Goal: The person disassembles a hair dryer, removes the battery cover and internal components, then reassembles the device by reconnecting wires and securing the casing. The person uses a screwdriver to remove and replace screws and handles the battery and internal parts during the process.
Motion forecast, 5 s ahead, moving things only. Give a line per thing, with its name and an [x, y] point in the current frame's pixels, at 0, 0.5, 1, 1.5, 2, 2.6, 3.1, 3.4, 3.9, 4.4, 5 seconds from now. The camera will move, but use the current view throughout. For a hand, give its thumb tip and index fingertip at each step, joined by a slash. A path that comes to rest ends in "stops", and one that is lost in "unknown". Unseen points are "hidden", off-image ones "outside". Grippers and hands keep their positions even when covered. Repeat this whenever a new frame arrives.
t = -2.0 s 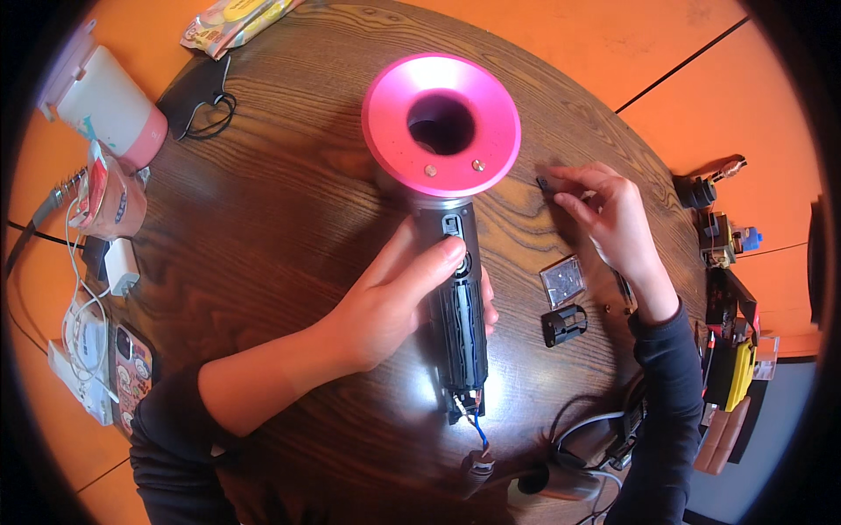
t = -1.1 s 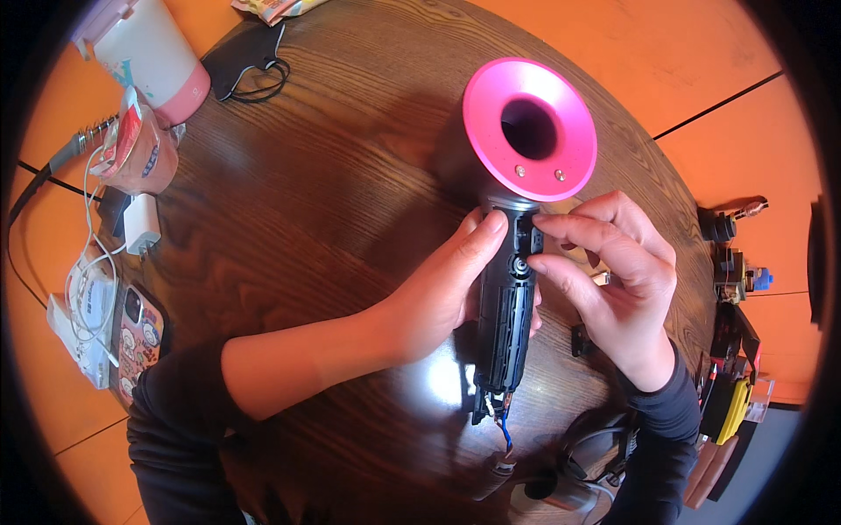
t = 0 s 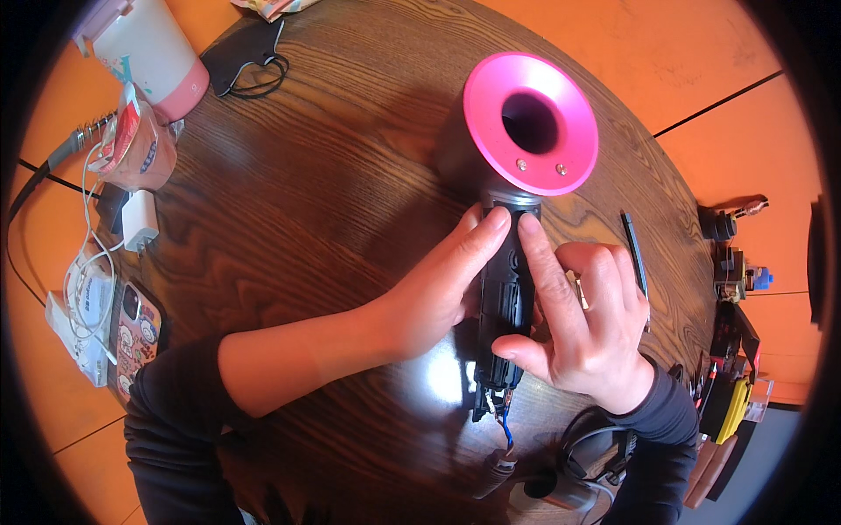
pink and grey hair dryer: [513, 217] [513, 216] [513, 216] [511, 214] [510, 217] [511, 217] [513, 217] [512, 219] [513, 217] [509, 214] [494, 203]
small black switch cap: [520, 226] [525, 227] [530, 229] [551, 252] [597, 255] [534, 229] [530, 229] [526, 228] [516, 229] [508, 221] hidden
left hand: [497, 197]/[528, 210] [485, 195]/[538, 208] [476, 198]/[540, 229] [494, 216]/[530, 226] [536, 302]/[531, 215] [534, 290]/[534, 216] [531, 291]/[527, 199] [533, 296]/[528, 206] [498, 215]/[527, 237] [517, 256]/[518, 240] [509, 262]/[508, 217]
right hand: [491, 336]/[531, 230] [490, 340]/[527, 228] [537, 252]/[541, 214] [554, 272]/[568, 258] [577, 273]/[607, 254] [556, 225]/[554, 256] [535, 221]/[559, 264] [541, 224]/[574, 264] [640, 325]/[635, 345] [576, 373]/[584, 372] [609, 363]/[614, 356]

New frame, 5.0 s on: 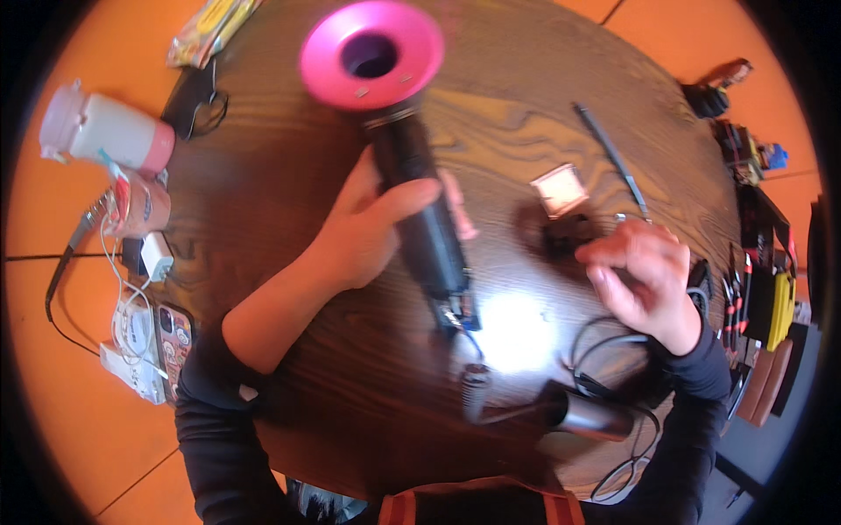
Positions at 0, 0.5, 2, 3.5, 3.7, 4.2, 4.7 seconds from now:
pink and grey hair dryer: [398, 138] [336, 142] [466, 475] [466, 475] [466, 475] [466, 475] [452, 446]
silver handle sleeve: [586, 413] [586, 413] [634, 413] [635, 426] [632, 427] [633, 415] [633, 414]
left hand: [430, 184]/[434, 146] [351, 146]/[374, 142] [616, 417]/[643, 407] [627, 437]/[652, 423] [624, 473]/[642, 468] [499, 340]/[487, 316] [537, 356]/[498, 297]
right hand: [589, 265]/[593, 256] [608, 426]/[628, 386] [648, 407]/[657, 396] [631, 421]/[650, 394] [645, 423]/[663, 400] [647, 436]/[662, 400] [647, 438]/[660, 400]

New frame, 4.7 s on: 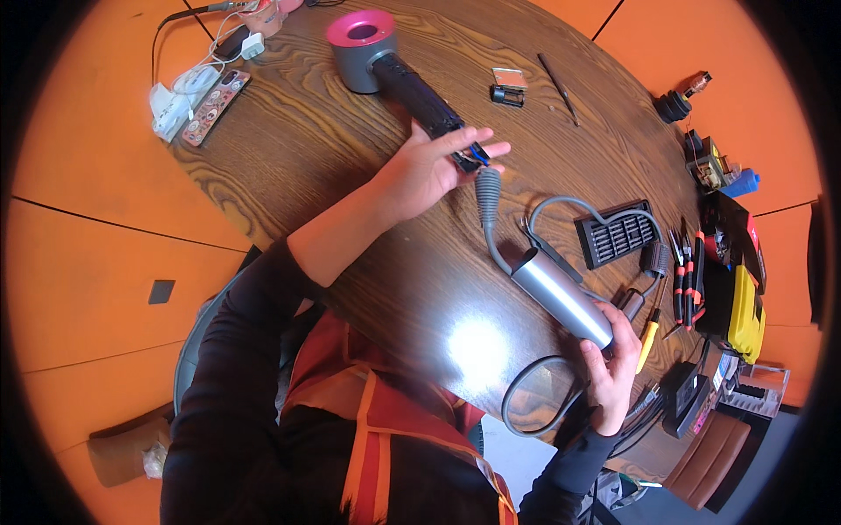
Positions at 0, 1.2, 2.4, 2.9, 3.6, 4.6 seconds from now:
silver handle sleeve: [564, 298] [580, 304] [625, 309] [611, 301] [579, 313] [559, 304]
left hand: [467, 127]/[452, 102] [483, 160]/[464, 114] [439, 98]/[456, 103] [474, 132]/[457, 99] [476, 154]/[452, 109] [423, 179]/[399, 136]
right hand: [580, 344]/[597, 306] [597, 342]/[608, 314] [659, 345]/[649, 319] [642, 334]/[636, 318] [590, 349]/[621, 308] [579, 336]/[589, 326]

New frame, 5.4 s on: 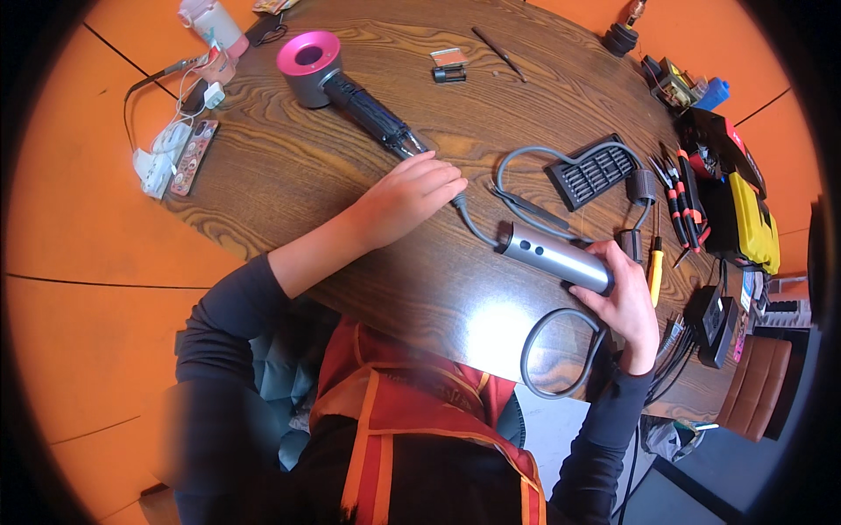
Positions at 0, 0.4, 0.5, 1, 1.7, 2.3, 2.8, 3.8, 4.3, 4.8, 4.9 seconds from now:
pink and grey hair dryer: [344, 93] [342, 94] [339, 96] [338, 102] [326, 111] [326, 111] [326, 111] [335, 103] stops
silver handle sleeve: [555, 259] [550, 261] [548, 262] [513, 255] [504, 270] [473, 236] [482, 234] [493, 233] [494, 236] [484, 229] [478, 225]
grey power cord: [528, 150] [528, 150] [528, 150] [528, 150] [528, 150] [564, 244] [593, 253] stops
left hand: [443, 200]/[461, 183] [443, 205]/[461, 189] [441, 207]/[460, 192] [450, 213]/[475, 191] [492, 261]/[506, 250] [466, 208]/[473, 211] [473, 212]/[460, 201] [416, 143]/[426, 136] [436, 159]/[418, 138] [443, 167]/[421, 141] [441, 167]/[419, 141]
right hand: [576, 293]/[590, 255] [571, 292]/[583, 253] [569, 293]/[583, 254] [529, 291]/[552, 263] [508, 317]/[551, 282] [545, 312]/[578, 322] [532, 306]/[555, 276] [508, 280]/[515, 215] [519, 285]/[522, 218] [507, 278]/[511, 210] [503, 275]/[504, 207]

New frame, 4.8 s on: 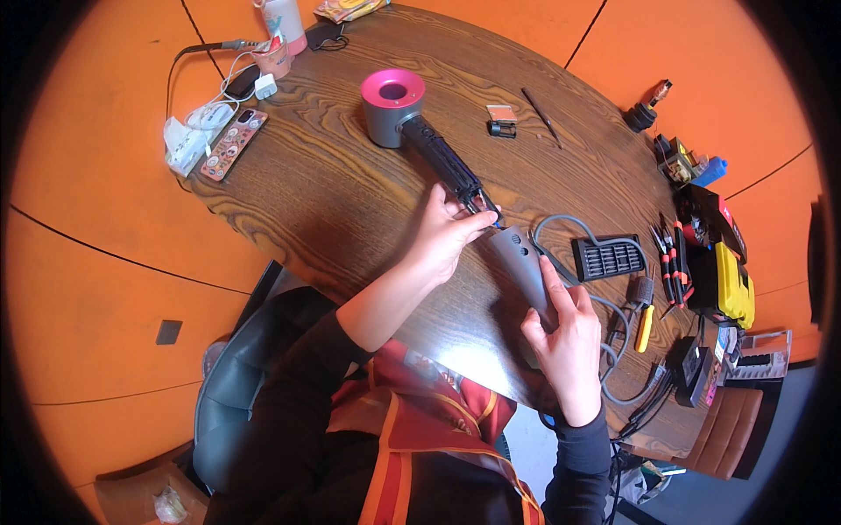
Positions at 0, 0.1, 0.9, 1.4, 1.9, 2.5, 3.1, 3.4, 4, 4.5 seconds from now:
pink and grey hair dryer: [420, 133] [420, 133] [413, 130] [403, 128] [390, 127] [388, 126] [394, 130] [404, 127] [404, 128] [398, 127]
silver handle sleeve: [523, 273] [519, 269] [502, 246] [494, 241] [492, 235] [496, 241] [496, 233] [505, 233] [500, 230] [476, 206]
left hand: [490, 213]/[471, 185] [488, 213]/[470, 185] [468, 178]/[464, 173] [460, 188]/[462, 177] [458, 181]/[463, 176] [462, 190]/[461, 173] [467, 191]/[467, 177] [457, 168]/[457, 163] [446, 145]/[449, 153] [438, 143]/[445, 151]
right hand: [536, 316]/[548, 260] [532, 313]/[544, 257] [518, 287]/[523, 233] [508, 284]/[513, 233] [506, 284]/[505, 232] [508, 289]/[512, 238] [509, 279]/[512, 230] [517, 277]/[521, 228] [508, 274]/[514, 224] [489, 245]/[493, 189]

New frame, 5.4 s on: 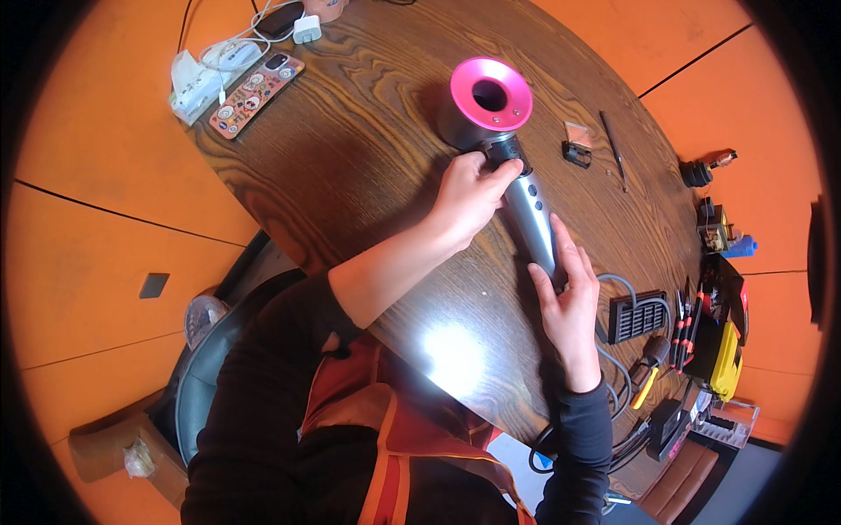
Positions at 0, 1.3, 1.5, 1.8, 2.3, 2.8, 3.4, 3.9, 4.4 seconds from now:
pink and grey hair dryer: [502, 148] [469, 253] [468, 256] [461, 261] [480, 223] [475, 183] [472, 185] [473, 185] [458, 175]
silver handle sleeve: [535, 223] [513, 288] [513, 287] [508, 297] [512, 277] [504, 239] [499, 240] [496, 242] [480, 234]
grey power cord: [610, 357] [610, 357] [610, 357] [610, 357] [610, 357] [610, 357] [619, 362] [621, 362] [630, 364]
left hand: [514, 162]/[516, 170] [445, 287]/[434, 161] [442, 294]/[427, 164] [434, 296]/[425, 170] [424, 307]/[374, 230] [515, 251]/[521, 238] [516, 276]/[517, 246] [510, 277]/[511, 250] [506, 308]/[495, 241]
right hand: [535, 269]/[557, 214] [532, 329]/[529, 276] [530, 326]/[526, 274] [526, 342]/[531, 279] [522, 340]/[548, 281] [532, 369]/[592, 311] [555, 373]/[565, 338] [544, 382]/[548, 334] [532, 371]/[543, 327]

